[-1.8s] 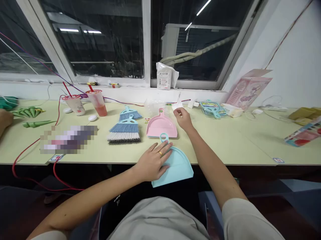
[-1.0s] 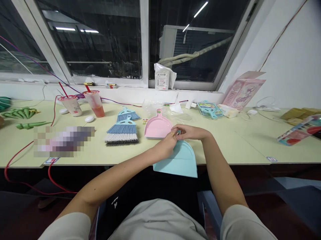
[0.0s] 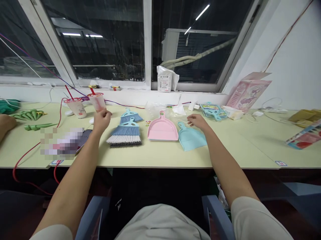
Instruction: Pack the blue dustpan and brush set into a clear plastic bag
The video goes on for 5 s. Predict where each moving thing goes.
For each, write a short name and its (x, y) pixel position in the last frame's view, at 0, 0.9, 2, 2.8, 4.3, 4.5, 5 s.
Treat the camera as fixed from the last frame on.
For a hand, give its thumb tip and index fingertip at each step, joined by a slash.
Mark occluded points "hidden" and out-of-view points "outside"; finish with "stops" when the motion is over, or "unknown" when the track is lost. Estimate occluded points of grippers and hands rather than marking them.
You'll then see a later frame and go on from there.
light blue dustpan: (191, 137) (191, 137) (191, 137) (199, 123) (158, 130) (157, 131) (159, 124)
blue hand brush: (126, 129) (126, 129) (126, 129) (123, 122) (155, 130) (153, 132) (158, 125)
right hand: (188, 120)/(188, 119) (199, 123)/(198, 123) (196, 123)/(196, 125) (199, 121)/(200, 120) (159, 122)/(161, 117) (156, 125)/(158, 121) (163, 116)/(165, 114)

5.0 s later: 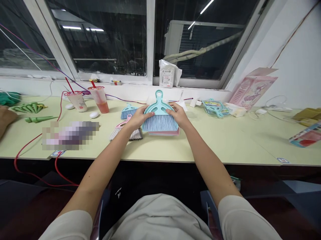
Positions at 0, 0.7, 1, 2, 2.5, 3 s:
light blue dustpan: (160, 118) (162, 129) (165, 122) (192, 118) (188, 121) (187, 122)
blue hand brush: (160, 119) (162, 129) (164, 123) (191, 118) (187, 121) (186, 122)
left hand: (156, 113)/(156, 109) (160, 122)/(160, 118) (156, 115)/(155, 111) (144, 119)/(147, 116) (153, 119)/(148, 117) (148, 120)/(147, 118)
right hand: (164, 110)/(166, 109) (164, 114)/(165, 114) (170, 109)/(171, 108) (202, 115)/(201, 114) (198, 115)/(196, 113) (197, 114)/(196, 114)

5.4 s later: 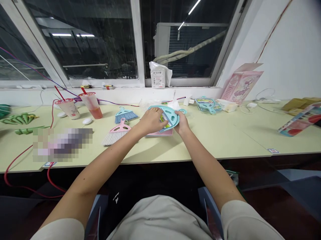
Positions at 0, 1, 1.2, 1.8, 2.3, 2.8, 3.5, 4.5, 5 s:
light blue dustpan: hidden (189, 117) (175, 116) (156, 117) (159, 119) (159, 118) (155, 113) stops
blue hand brush: hidden (188, 117) (174, 116) (156, 117) (158, 119) (158, 118) (153, 113) stops
yellow printed label card: (165, 119) (188, 117) (174, 116) (152, 117) (155, 118) (156, 118) (150, 113) stops
clear plastic bag: hidden hidden hidden hidden hidden hidden (180, 116) (182, 117) (187, 118)
left hand: (166, 120)/(164, 114) (147, 117)/(148, 117) (151, 113)/(151, 111) (152, 118)/(153, 112) (154, 117)/(150, 111) (153, 114)/(149, 107) (145, 113)/(149, 108) stops

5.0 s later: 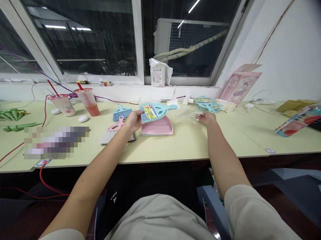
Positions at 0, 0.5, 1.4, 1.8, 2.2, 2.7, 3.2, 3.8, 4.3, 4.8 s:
clear plastic bag: (187, 117) (184, 119) (186, 111) (184, 117) (185, 117) (184, 114) (183, 113) (183, 114) (185, 113) (181, 113)
right hand: (203, 113)/(204, 112) (192, 113)/(195, 113) (195, 106)/(195, 108) (188, 109)/(187, 109) (189, 109)/(189, 108) (193, 109)/(193, 107) (189, 107)/(189, 107) (189, 107)/(189, 107) (189, 108)/(190, 108) (187, 103)/(180, 108)

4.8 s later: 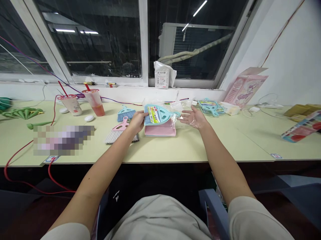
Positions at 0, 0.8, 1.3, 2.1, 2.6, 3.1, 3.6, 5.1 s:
right hand: (191, 105)/(183, 110) (183, 113)/(179, 111) (181, 115)/(178, 108) (179, 116)/(174, 109) (179, 117)/(174, 110) (179, 111)/(175, 116) (186, 109)/(179, 113) (187, 110)/(180, 111)

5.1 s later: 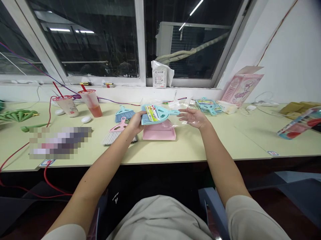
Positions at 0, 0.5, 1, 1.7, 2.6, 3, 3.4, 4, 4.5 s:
pink dustpan: (159, 131) (159, 131) (159, 131) (159, 131) (159, 131) (159, 131) (159, 131) (159, 137) (158, 139)
right hand: (185, 110)/(179, 110) (194, 108)/(186, 107) (187, 109)/(179, 111) (184, 110)/(177, 112) (184, 112)/(177, 112) (186, 106)/(176, 111) (183, 107)/(172, 110) (179, 107)/(173, 112) (182, 106)/(173, 113)

